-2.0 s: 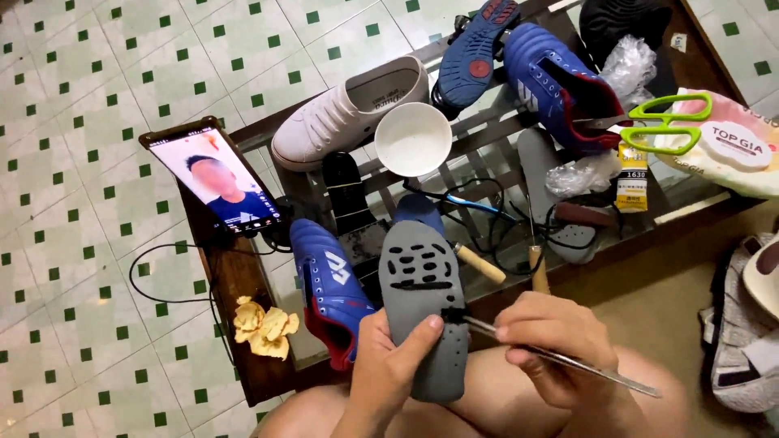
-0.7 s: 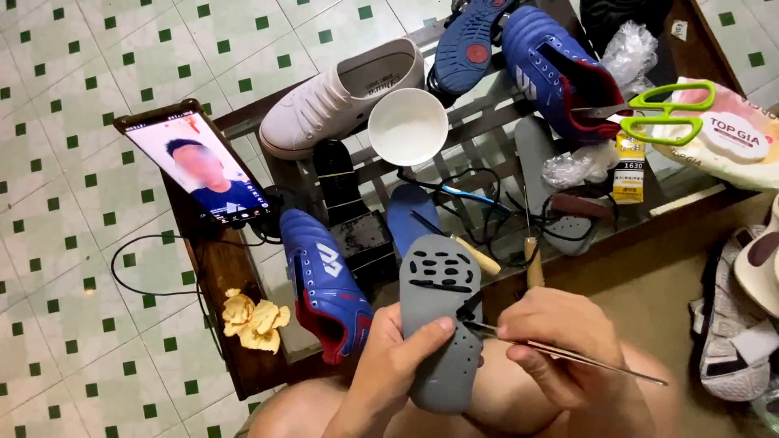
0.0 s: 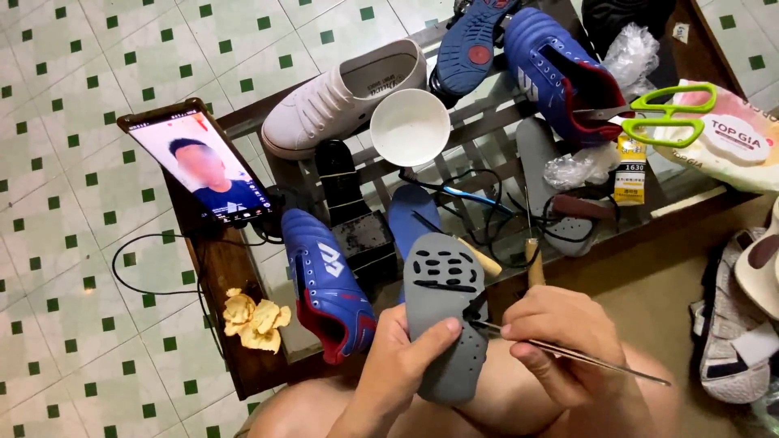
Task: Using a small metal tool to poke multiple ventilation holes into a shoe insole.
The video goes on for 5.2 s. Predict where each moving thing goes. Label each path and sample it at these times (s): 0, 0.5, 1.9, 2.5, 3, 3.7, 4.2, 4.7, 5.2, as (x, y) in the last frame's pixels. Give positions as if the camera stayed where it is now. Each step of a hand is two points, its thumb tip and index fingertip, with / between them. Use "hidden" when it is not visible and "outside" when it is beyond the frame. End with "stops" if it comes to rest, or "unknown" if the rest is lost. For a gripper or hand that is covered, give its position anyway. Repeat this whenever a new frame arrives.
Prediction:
gray perforated insole: (444, 311) (444, 308) (442, 298) (438, 293) (437, 290) stops
metal tweezers: (568, 353) (566, 334) (553, 306) (540, 285) (535, 278) (535, 269) (533, 265) stops
left hand: (454, 320)/(460, 323) (458, 318)/(466, 309) (460, 314)/(468, 298) (459, 304)/(463, 282) (459, 300)/(463, 279) (463, 301)/(464, 275) stops
right hand: (515, 347)/(506, 337) (515, 330)/(511, 324) (508, 302)/(502, 295) (499, 284)/(494, 284) (496, 278)/(490, 278) (487, 274)/(480, 279) (481, 272)/(478, 277) stops

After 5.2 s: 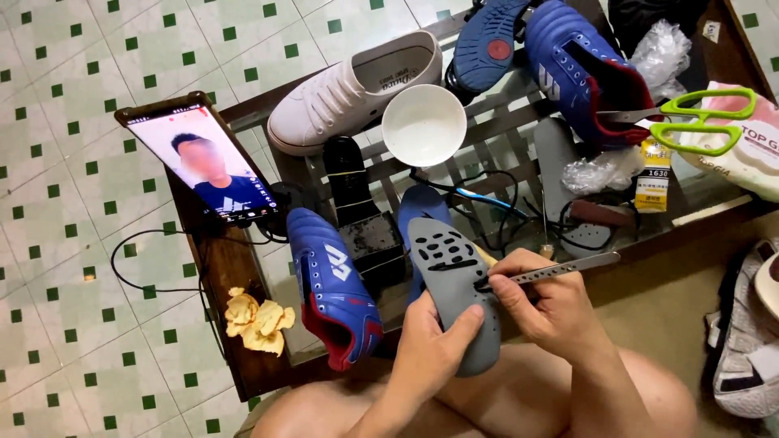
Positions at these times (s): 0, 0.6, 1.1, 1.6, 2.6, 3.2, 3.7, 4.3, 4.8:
metal tweezers: (550, 271) (546, 266) (543, 263) (541, 259) (537, 253) (537, 249) (538, 251) (553, 290) (568, 305)
left hand: (477, 307)/(480, 280) (477, 304)/(479, 278) (478, 305)/(477, 278) (480, 305)/(479, 275) (481, 306)/(478, 276) (481, 306)/(477, 274) (481, 306)/(478, 274) (464, 305)/(459, 286) (467, 306)/(467, 292)
right hand: (495, 280)/(490, 284) (493, 276)/(488, 280) (491, 275)/(486, 279) (490, 272)/(487, 278) (489, 269)/(488, 275) (490, 269)/(493, 279) (491, 270)/(488, 274) (490, 286)/(490, 273) (544, 306)/(527, 298)

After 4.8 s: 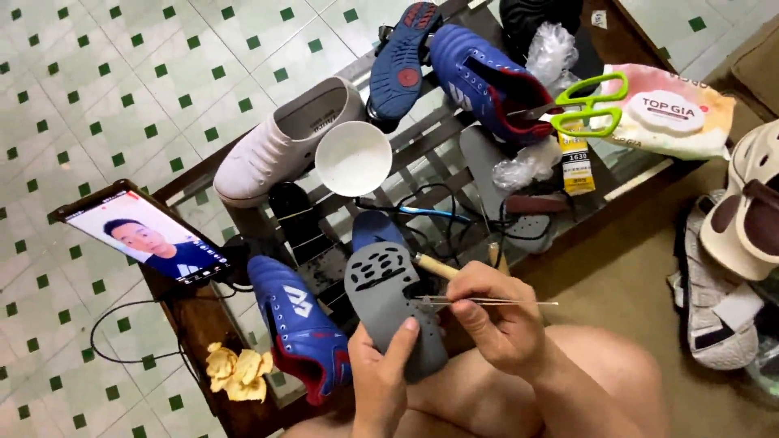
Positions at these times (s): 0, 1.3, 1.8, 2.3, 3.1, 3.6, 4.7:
metal tweezers: (484, 301) (493, 296) (489, 310) (489, 323) (478, 336) (472, 344) (515, 335)
left hand: (413, 318)/(416, 305) (409, 322)/(416, 299) (408, 323)/(412, 311) (406, 325)/(412, 305) (409, 327)/(409, 311) (402, 313)/(405, 294) (408, 327)/(406, 292)
right hand: (459, 306)/(452, 301) (475, 293)/(462, 294) (467, 305)/(456, 303) (461, 317)/(449, 309) (448, 327)/(440, 316) (445, 344)/(435, 325) (473, 347)/(474, 327)

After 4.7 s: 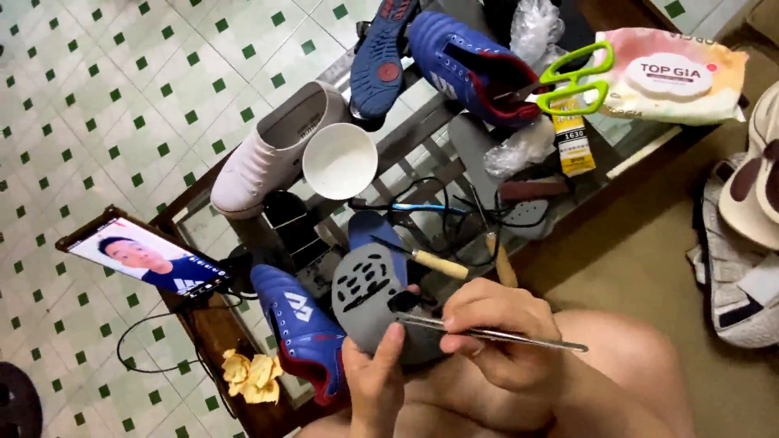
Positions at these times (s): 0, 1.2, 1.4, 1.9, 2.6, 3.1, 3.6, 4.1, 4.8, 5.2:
gray perforated insole: (381, 307) (369, 313) (369, 317) (372, 318) (382, 315) (385, 312) (382, 313) (385, 311) (391, 305) (393, 304)
metal tweezers: (492, 333) (476, 333) (474, 335) (465, 332) (455, 317) (455, 312) (452, 313) (451, 307) (446, 305) (445, 302)
left hand: (397, 327)/(396, 291) (392, 329)/(403, 318) (393, 331)/(397, 309) (398, 328)/(403, 311) (392, 321)/(394, 299) (396, 318)/(393, 293) (393, 317)/(391, 292) (395, 312)/(396, 292) (404, 305)/(401, 290) (407, 306)/(398, 290)
right hand: (448, 348)/(450, 327) (440, 329)/(430, 319) (436, 332)/(429, 322) (427, 330)/(420, 318) (418, 316)/(416, 309) (418, 310)/(415, 302) (416, 312)/(413, 301) (415, 303)/(412, 296) (407, 298)/(405, 294) (406, 294)/(404, 290)

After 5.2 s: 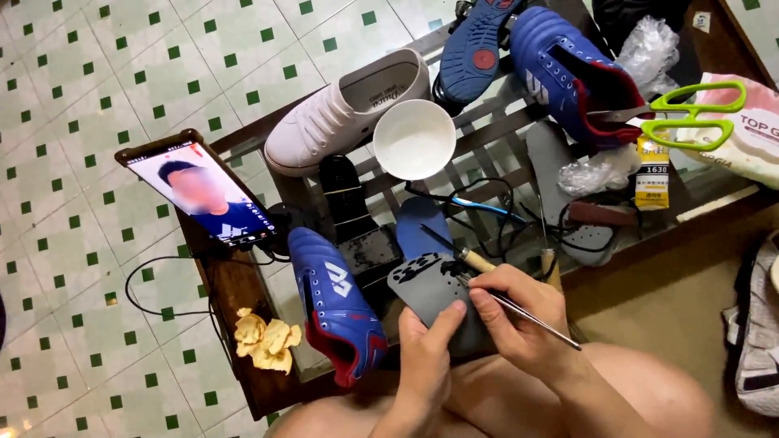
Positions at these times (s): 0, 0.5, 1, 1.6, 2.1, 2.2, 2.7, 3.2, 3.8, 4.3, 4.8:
metal tweezers: (520, 310) (520, 309) (517, 305) (515, 302) (515, 301) (515, 301) (515, 301) (513, 299) (510, 294) stops
left hand: (458, 304)/(447, 286) (459, 304)/(448, 287) (461, 300)/(456, 286) (463, 299)/(457, 287) (463, 296)/(458, 285) (463, 297)/(461, 285) (463, 296)/(454, 284) (464, 295)/(457, 285) (461, 292)/(454, 281) (464, 286)/(461, 275) (462, 286)/(460, 275)
right hand: (478, 293)/(473, 289) (479, 293)/(471, 288) (474, 289)/(469, 284) (471, 283)/(466, 279) (471, 280)/(467, 279) (471, 281)/(467, 279) (469, 281)/(465, 277) (469, 279)/(465, 275) (466, 275)/(462, 271) stops

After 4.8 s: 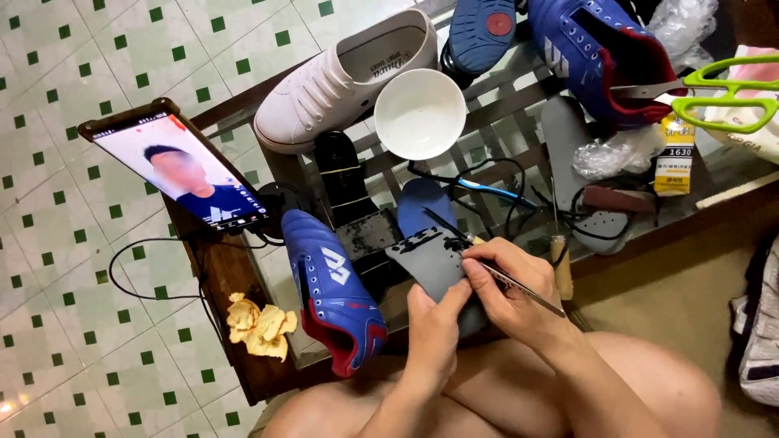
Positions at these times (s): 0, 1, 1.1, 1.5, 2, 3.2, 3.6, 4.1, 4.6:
gray perforated insole: (439, 275) (447, 287) (448, 292) (441, 290) (441, 302) (452, 290) (447, 298) (468, 277) (448, 282)
metal tweezers: (514, 283) (543, 309) (559, 318) (630, 351) (536, 274) (518, 296) (500, 296) (545, 278) (494, 303)
left hand: (467, 275)/(464, 263) (468, 296)/(464, 277) (468, 301)/(464, 278) (484, 319)/(489, 301) (493, 348)/(480, 314) (442, 293)/(467, 290) (429, 288)/(463, 288) (442, 284)/(478, 290) (446, 304)/(462, 262)
right hand: (471, 264)/(467, 258) (497, 289)/(501, 276) (512, 300)/(515, 285) (605, 342)/(548, 319) (513, 302)/(508, 287) (502, 306)/(508, 322) (489, 313)/(501, 320) (540, 269)/(543, 239) (476, 314)/(483, 322)

